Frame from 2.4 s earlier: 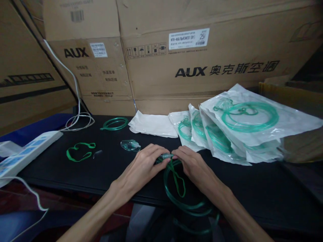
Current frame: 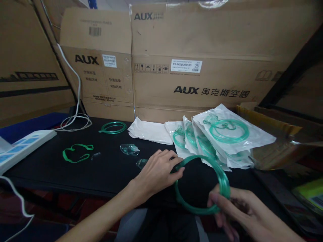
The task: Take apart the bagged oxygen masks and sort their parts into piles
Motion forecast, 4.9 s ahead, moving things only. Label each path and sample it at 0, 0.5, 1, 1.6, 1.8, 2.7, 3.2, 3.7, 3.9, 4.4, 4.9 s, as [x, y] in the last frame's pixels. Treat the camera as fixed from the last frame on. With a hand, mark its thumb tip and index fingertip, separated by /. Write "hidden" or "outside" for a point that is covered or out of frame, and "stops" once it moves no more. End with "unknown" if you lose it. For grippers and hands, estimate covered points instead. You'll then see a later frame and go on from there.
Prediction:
coiled green oxygen tubing: [202, 185] [194, 144] [161, 120] [112, 125] stops
clear green oxygen mask: [143, 163] [143, 163] [143, 163] [143, 163] [143, 163] [144, 171] [156, 150] [164, 146] [164, 153] [166, 157] [177, 155]
green elastic strap: hidden [157, 176] [157, 176] [157, 176] [157, 176] [159, 168] [168, 168] [148, 169] [164, 157] [152, 180] [154, 169]
small metal nose clip: hidden hidden hidden hidden hidden hidden [151, 145] [160, 139] [157, 150] hidden hidden
left hand: [183, 168]/[183, 162] [181, 143]/[180, 150] [152, 122]/[153, 129] [111, 120]/[110, 121] [107, 123]/[103, 122] [141, 181]/[144, 160] [159, 148]/[156, 135] [160, 152]/[157, 146] [161, 159]/[162, 162] [161, 162]/[162, 166] [159, 160]/[161, 167]

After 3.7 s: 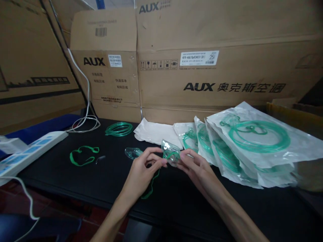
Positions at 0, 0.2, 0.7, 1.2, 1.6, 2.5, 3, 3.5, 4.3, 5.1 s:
clear green oxygen mask: [171, 153] [170, 162] [172, 166] [184, 164] [190, 157] [180, 168] [187, 164] [176, 168] [190, 160] [184, 165]
green elastic strap: [151, 185] [172, 170] [156, 198] [160, 183] [165, 176] [178, 203] [163, 186] [156, 209] [171, 192] [78, 160]
small metal nose clip: [166, 145] [163, 158] hidden hidden hidden hidden hidden hidden hidden [184, 160]
left hand: [166, 160]/[164, 153] [168, 169]/[169, 172] [168, 173]/[170, 177] [165, 170]/[167, 178] [160, 167]/[161, 176] [174, 174]/[177, 179] [159, 163]/[159, 171] [171, 171]/[169, 183] [172, 193]/[166, 202] [86, 148]/[79, 154]
right hand: [179, 155]/[179, 159] [168, 174]/[171, 149] [169, 177]/[165, 151] [183, 173]/[180, 161] [187, 162]/[185, 145] [178, 179]/[171, 155] [187, 172]/[180, 153] [177, 174]/[171, 155] [184, 160]/[186, 161] [179, 164]/[178, 162]

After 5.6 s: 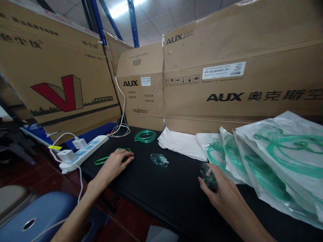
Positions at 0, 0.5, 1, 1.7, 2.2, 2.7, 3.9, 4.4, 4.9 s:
clear green oxygen mask: [208, 177] [203, 179] [203, 178] [205, 178] [207, 181] [209, 184] [206, 180] [207, 182] [206, 188]
small metal nose clip: [208, 172] [202, 173] [197, 170] [197, 174] [198, 176] [200, 179] [201, 171] [203, 173] [199, 181]
left hand: [133, 157]/[133, 157] [146, 161]/[146, 158] [194, 168]/[197, 176] [194, 173]/[199, 177] [196, 177]/[199, 178] [199, 181]/[198, 179] [202, 175]/[201, 180] [202, 176]/[202, 182] [200, 190]/[203, 175]
right hand: [202, 176]/[201, 173] [194, 183]/[194, 168] [195, 183]/[192, 163] [199, 178]/[193, 169] [199, 179]/[192, 174] [200, 181]/[199, 185] [204, 174]/[196, 173] [203, 174]/[196, 172] [201, 173]/[202, 187]

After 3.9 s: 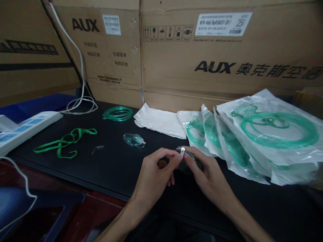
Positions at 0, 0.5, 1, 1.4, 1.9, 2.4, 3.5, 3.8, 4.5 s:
clear green oxygen mask: [186, 161] [187, 162] [185, 169] [183, 165] [183, 163] [179, 166] [175, 161] [157, 144] [140, 139]
small metal nose clip: [182, 152] [184, 154] [178, 162] [173, 160] [172, 160] [130, 157] [99, 148] [98, 148] [96, 149]
left hand: [182, 156]/[181, 160] [182, 157]/[182, 162] [178, 172]/[183, 156] [172, 168]/[177, 156] [171, 168]/[178, 158] [130, 163]/[136, 154] [97, 148]/[99, 150] [109, 139]/[111, 136] [130, 136]/[133, 134]
right hand: [184, 155]/[175, 153] [184, 154]/[175, 153] [181, 155]/[181, 168] [176, 176]/[176, 159] [176, 167]/[175, 163] [175, 168]/[173, 167] [171, 166]/[167, 156] [154, 149]/[152, 138] [142, 146]/[140, 133]

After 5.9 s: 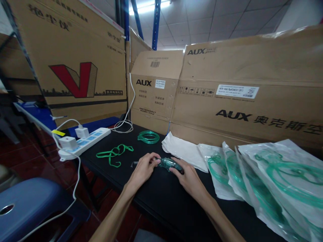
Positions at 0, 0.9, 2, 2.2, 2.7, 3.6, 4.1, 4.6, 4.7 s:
clear green oxygen mask: [169, 165] [181, 166] stops
white and clear packaging bag: [215, 169] [215, 169] [224, 158] [209, 144] [215, 138] [211, 139] [217, 143] [201, 144] [192, 139]
coiled green oxygen tubing: [218, 169] [218, 169] [227, 161] [213, 143] [219, 138] [216, 139] [224, 147] [232, 170] [256, 189]
clear green oxygen mask with strap: hidden hidden [225, 150] [210, 132] [216, 125] [213, 128] [222, 135] [232, 161] [248, 172]
left hand: [160, 161]/[161, 160] [158, 152]/[159, 146] [221, 148]/[216, 145] [206, 132]/[202, 131] [208, 131]/[201, 128] [201, 133]/[198, 129] [211, 143]/[204, 138] [185, 132]/[184, 135] [180, 131]/[179, 132]
right hand: [172, 168]/[169, 158] [174, 167]/[175, 152] [249, 166]/[234, 159] [253, 166]/[235, 160] [233, 167]/[224, 163] [241, 169]/[234, 167] [236, 160]/[232, 157] [255, 170]/[245, 171] [278, 186]/[265, 185]

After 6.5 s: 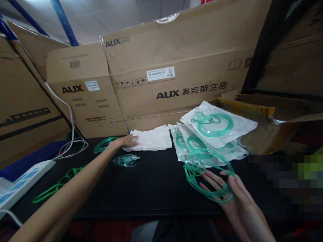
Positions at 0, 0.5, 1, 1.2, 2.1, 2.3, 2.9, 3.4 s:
coiled green oxygen tubing: [209, 175] [200, 181] [172, 180] [170, 180] [171, 182] [170, 180] [172, 181] [174, 181]
clear green oxygen mask with strap: [195, 163] [183, 172] [155, 176] [154, 174] [159, 173] [155, 172] [134, 176] [127, 177]
left hand: [138, 144]/[138, 139] [145, 132]/[144, 128] [165, 179]/[163, 175] [165, 177]/[162, 174] [163, 173]/[164, 170] [161, 171]/[161, 170] [140, 175]/[138, 168] [162, 165]/[155, 165]
right hand: [229, 172]/[222, 174] [218, 174]/[211, 175] [180, 169]/[178, 165] [176, 173]/[174, 162] [174, 170]/[169, 177] [173, 168]/[169, 176] [172, 169]/[166, 167] [188, 190]/[191, 202]

